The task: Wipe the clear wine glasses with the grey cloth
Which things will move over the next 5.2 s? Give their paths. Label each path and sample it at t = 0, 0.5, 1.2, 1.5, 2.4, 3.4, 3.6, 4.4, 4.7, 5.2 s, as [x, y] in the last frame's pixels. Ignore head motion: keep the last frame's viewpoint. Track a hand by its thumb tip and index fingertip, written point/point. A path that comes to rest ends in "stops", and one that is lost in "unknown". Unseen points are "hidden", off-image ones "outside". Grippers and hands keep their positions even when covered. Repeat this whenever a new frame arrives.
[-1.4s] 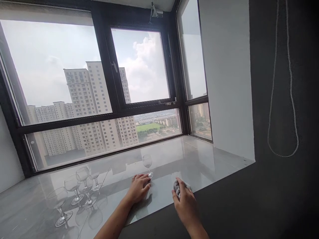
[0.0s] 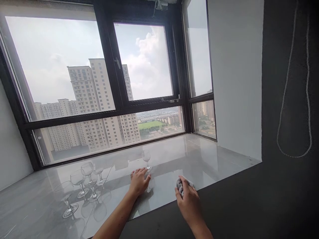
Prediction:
clear wine glass: [67, 199] [67, 199] [67, 199] [67, 199] [67, 199] [67, 199] [67, 199] [63, 200] [62, 205] [155, 183]
left hand: [149, 174]/[149, 170] [151, 176]/[150, 173] [152, 176]/[151, 171] [152, 177]/[151, 171] [151, 177]/[151, 171] [105, 207]/[108, 207] [78, 212]/[79, 217] [69, 204]/[68, 210] [76, 206]/[78, 205] [152, 189]/[156, 189]

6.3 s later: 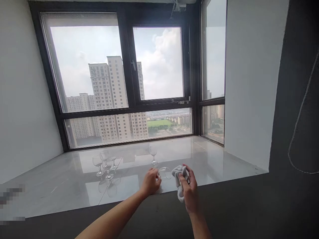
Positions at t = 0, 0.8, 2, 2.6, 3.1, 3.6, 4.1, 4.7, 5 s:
grey cloth: [180, 179] [176, 177] [175, 181] [174, 183] [174, 176] [171, 181] [171, 176] [171, 181] [171, 181]
clear wine glass: [164, 174] [164, 176] [166, 178] [166, 179] [166, 178] [166, 179] [165, 176] [168, 181] [167, 180]
right hand: [181, 173]/[182, 166] [176, 169]/[177, 165] [174, 177]/[183, 166] [174, 184]/[171, 170] [174, 179]/[178, 166] [173, 185]/[172, 166] [174, 178]/[183, 165] [176, 183]/[175, 169] [173, 183]/[171, 170]

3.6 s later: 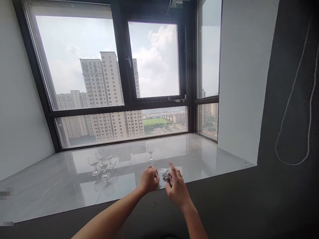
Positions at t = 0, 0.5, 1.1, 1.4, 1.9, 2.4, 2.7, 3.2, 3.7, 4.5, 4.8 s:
grey cloth: [168, 177] [169, 172] [169, 177] [168, 177] [172, 173] [172, 174] [168, 176] [176, 178] stops
clear wine glass: [163, 175] [163, 173] [165, 177] [164, 176] [164, 173] [164, 174] [162, 171] [154, 160] [151, 159] stops
left hand: [156, 176]/[156, 178] [157, 174]/[157, 177] [158, 178]/[158, 181] [157, 179]/[157, 181] [156, 176]/[157, 179] [157, 176]/[158, 178] [157, 173]/[159, 174] [152, 173]/[153, 167] [151, 171]/[152, 167] [154, 170]/[153, 170] [154, 169]/[154, 169]
right hand: [170, 181]/[169, 162] [172, 174]/[179, 161] [173, 178]/[172, 165] [170, 179]/[168, 166] [176, 172]/[178, 163] [176, 173]/[181, 168] [170, 175]/[174, 168] [178, 177]/[180, 171] stops

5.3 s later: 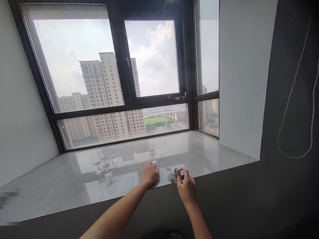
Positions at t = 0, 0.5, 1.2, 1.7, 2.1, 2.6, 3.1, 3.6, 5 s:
left hand: [157, 167]/[156, 165] [157, 168]/[156, 164] [158, 168]/[156, 164] [157, 170]/[156, 168] [133, 172]/[133, 173] [112, 175]/[110, 181] [113, 176]/[111, 179] [113, 175]/[111, 173] [116, 176]/[115, 174]

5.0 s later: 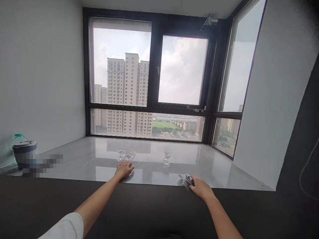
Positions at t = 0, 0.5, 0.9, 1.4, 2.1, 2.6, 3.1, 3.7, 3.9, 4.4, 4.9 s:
right hand: [192, 186]/[189, 180] [192, 186]/[189, 178] [192, 188]/[188, 180] [191, 188]/[188, 180] [190, 189]/[187, 180] [190, 189]/[188, 180] [190, 189]/[188, 180] [190, 189]/[187, 180] [190, 189]/[187, 181] [192, 191]/[188, 182] [194, 193]/[189, 183]

